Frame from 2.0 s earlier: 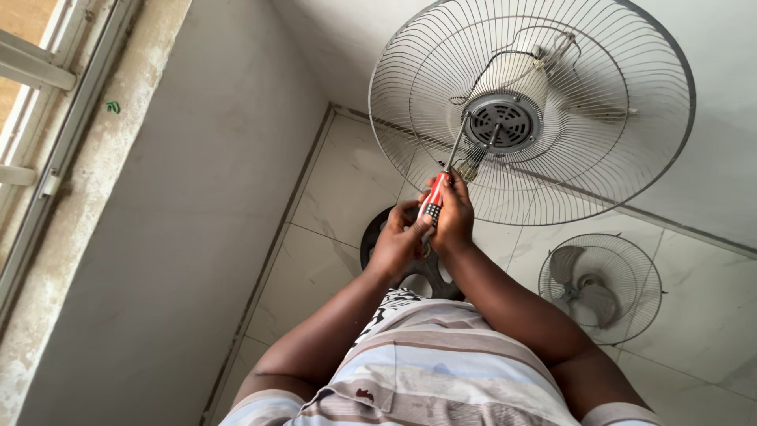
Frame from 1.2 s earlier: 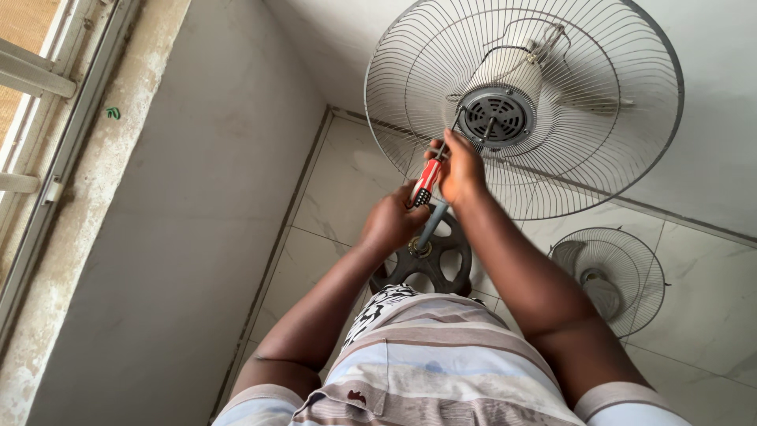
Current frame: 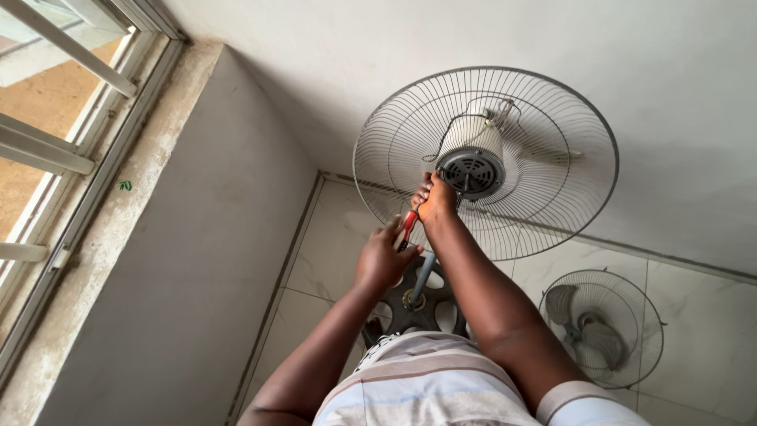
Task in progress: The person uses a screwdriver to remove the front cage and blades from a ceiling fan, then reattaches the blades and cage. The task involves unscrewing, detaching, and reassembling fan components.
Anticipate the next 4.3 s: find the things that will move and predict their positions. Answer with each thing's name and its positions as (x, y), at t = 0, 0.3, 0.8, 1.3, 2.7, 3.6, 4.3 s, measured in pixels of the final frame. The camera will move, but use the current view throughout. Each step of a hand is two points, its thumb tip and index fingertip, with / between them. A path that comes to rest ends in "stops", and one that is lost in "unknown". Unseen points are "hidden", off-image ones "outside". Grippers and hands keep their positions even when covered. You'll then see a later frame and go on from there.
left hand: (417, 249)/(396, 217) (402, 237)/(409, 242) (395, 230)/(409, 235) (413, 251)/(399, 219) (404, 232)/(394, 225) (410, 240)/(399, 217) (396, 229)/(386, 221)

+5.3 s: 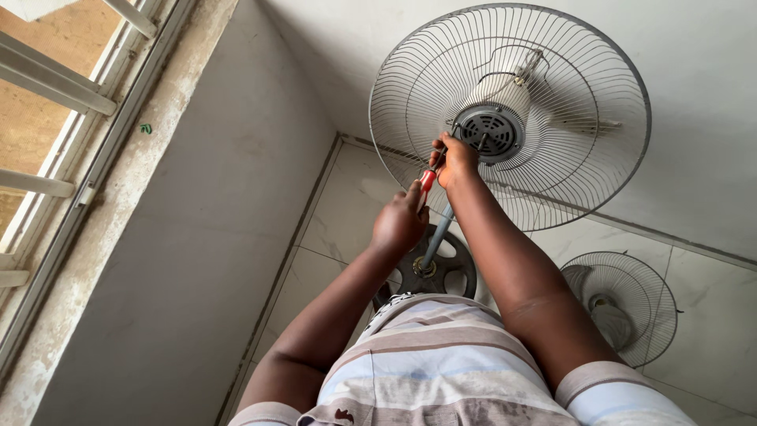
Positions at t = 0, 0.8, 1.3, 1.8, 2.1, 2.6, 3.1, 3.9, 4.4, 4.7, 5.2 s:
red-handled screwdriver: (428, 179) (423, 180) (429, 183) (427, 184) (424, 176) (429, 186) (449, 247) (470, 353) (463, 388) (488, 417) outside
pedestal fan with rear cage: (492, 118) (492, 118) (492, 118) (492, 118) (492, 118) (492, 118) (445, 140) (408, 292) (406, 313) (440, 326) (440, 321)
left hand: (425, 210)/(415, 182) (416, 208)/(409, 180) (412, 190)/(429, 196) (426, 210)/(415, 184) (411, 209)/(422, 175) (434, 190)/(422, 163) (444, 169)/(446, 165) (405, 281)/(408, 274) (398, 284)/(406, 274) (423, 304)/(429, 295) (419, 297)/(424, 289)
right hand: (448, 135)/(441, 138) (448, 134)/(439, 135) (451, 132)/(444, 136) (455, 134)/(444, 137) (451, 132)/(438, 132) (424, 170)/(423, 171) (437, 224)/(440, 234) (450, 334)/(452, 338) (449, 391)/(449, 387) (474, 406)/(473, 388) outside/(565, 420)

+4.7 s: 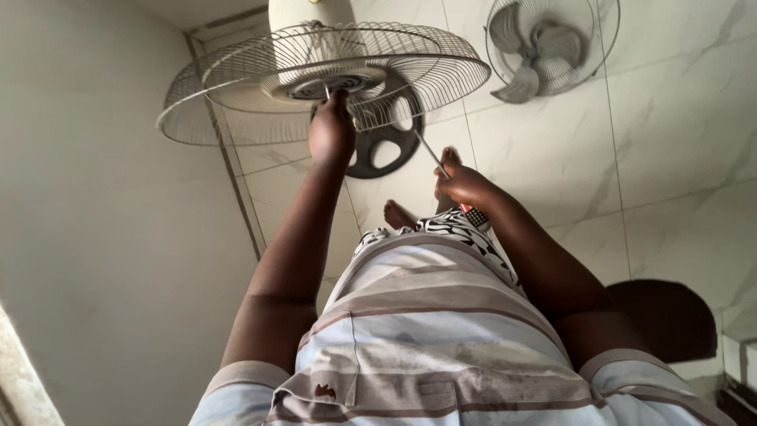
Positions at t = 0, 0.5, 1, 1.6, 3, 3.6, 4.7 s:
red-handled screwdriver: (455, 189) (535, 181) (584, 160) (565, 148) (538, 106) (516, 130) (509, 127)
pedestal fan with rear cage: (317, 57) (316, 59) (391, 131) stops
three-blade metal fan propeller: (531, 53) (531, 53) (531, 53) (531, 53) (531, 53) (531, 53) (504, 107)
left hand: (340, 104)/(345, 94) (336, 102)/(339, 94) (371, 161)/(341, 143) (528, 151)/(514, 131) (543, 97)/(554, 98) (508, 122)/(521, 123) (508, 115)/(506, 122)
right hand: (439, 185)/(435, 175) (525, 177)/(527, 163) (578, 151)/(578, 140) (565, 149)/(556, 135) (561, 108)/(542, 85) (540, 94)/(542, 92) (532, 95)/(531, 95)

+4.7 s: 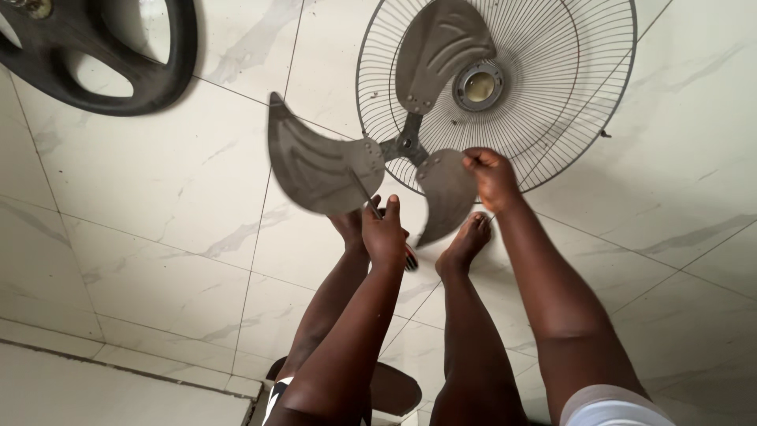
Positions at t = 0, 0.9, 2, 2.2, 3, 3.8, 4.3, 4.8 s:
red-handled screwdriver: (381, 221) (377, 225) (402, 221) (403, 218) (404, 212) (395, 218) outside hidden
three-blade metal fan propeller: (406, 143) (350, 174) (407, 159) (413, 160) (466, 118) (476, 147) stops
left hand: (394, 198)/(384, 198) (385, 200)/(386, 207) (414, 204)/(413, 208) (418, 202)/(413, 199) (422, 201)/(409, 184) (412, 203)/(409, 192) outside unknown
right hand: (466, 160)/(464, 156) (502, 101)/(508, 97) (457, 171)/(457, 175) (479, 167)/(453, 177) (490, 145)/(490, 146) (462, 148)/(459, 143) outside/(562, 424) unknown

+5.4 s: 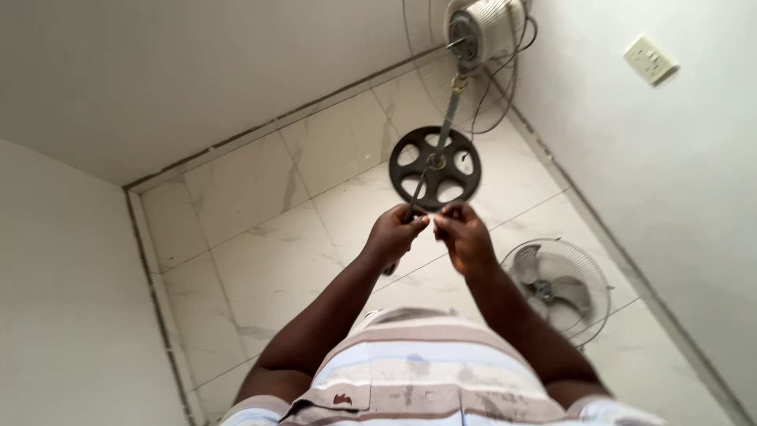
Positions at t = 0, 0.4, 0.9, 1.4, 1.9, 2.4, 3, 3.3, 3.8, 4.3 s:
red-handled screwdriver: (409, 215) (336, 210) (259, 118) (229, 27) (239, 34) (256, 38) stops
small screw: hidden hidden hidden (346, 57) (337, 64) (320, 42) (328, 58) (328, 61) (327, 55) (327, 55)
left hand: (428, 219)/(425, 221) (353, 214)/(351, 210) (274, 122)/(273, 122) (239, 34)/(242, 33) (242, 43)/(255, 46) (262, 44)/(293, 35) (265, 46)/(297, 42) stops
right hand: (441, 220)/(447, 213) (381, 195)/(381, 189) (340, 93)/(341, 86) (344, 59)/(348, 60) (334, 66)/(339, 65) (317, 43)/(320, 45) (324, 59)/(326, 62) (326, 62)/(325, 62) (323, 55)/(326, 58) (325, 56)/(326, 58)

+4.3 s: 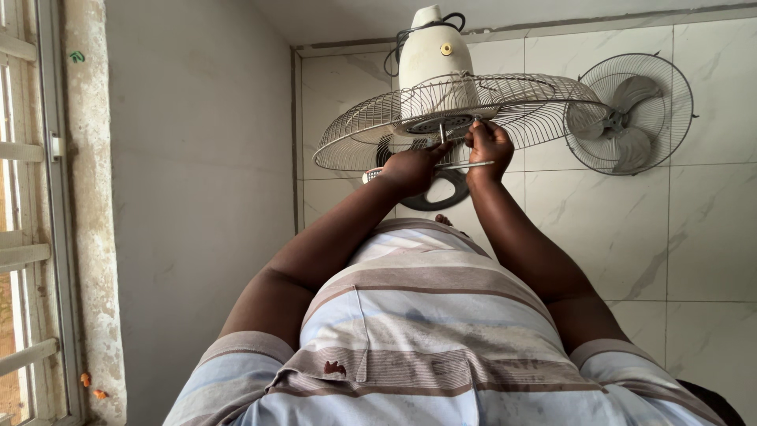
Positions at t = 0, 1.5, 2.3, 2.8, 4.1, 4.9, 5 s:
red-handled screwdriver: (423, 169) (424, 168) (439, 174) (431, 173) (444, 178) (454, 174) (455, 174)
small screw: (477, 120) (463, 121) (513, 147) (513, 148) (526, 149) (533, 142) (534, 144)
left hand: (429, 171)/(451, 141) (436, 170)/(443, 137) (461, 173)/(444, 181) (456, 173)/(437, 180) (471, 178)/(457, 184) (474, 179)/(464, 180) (474, 179)/(464, 181)
right hand: (477, 123)/(477, 123) (471, 120)/(471, 120) (522, 147)/(517, 141) (510, 154)/(518, 145) (532, 154)/(527, 145) (537, 154)/(537, 129) (537, 153)/(533, 135)

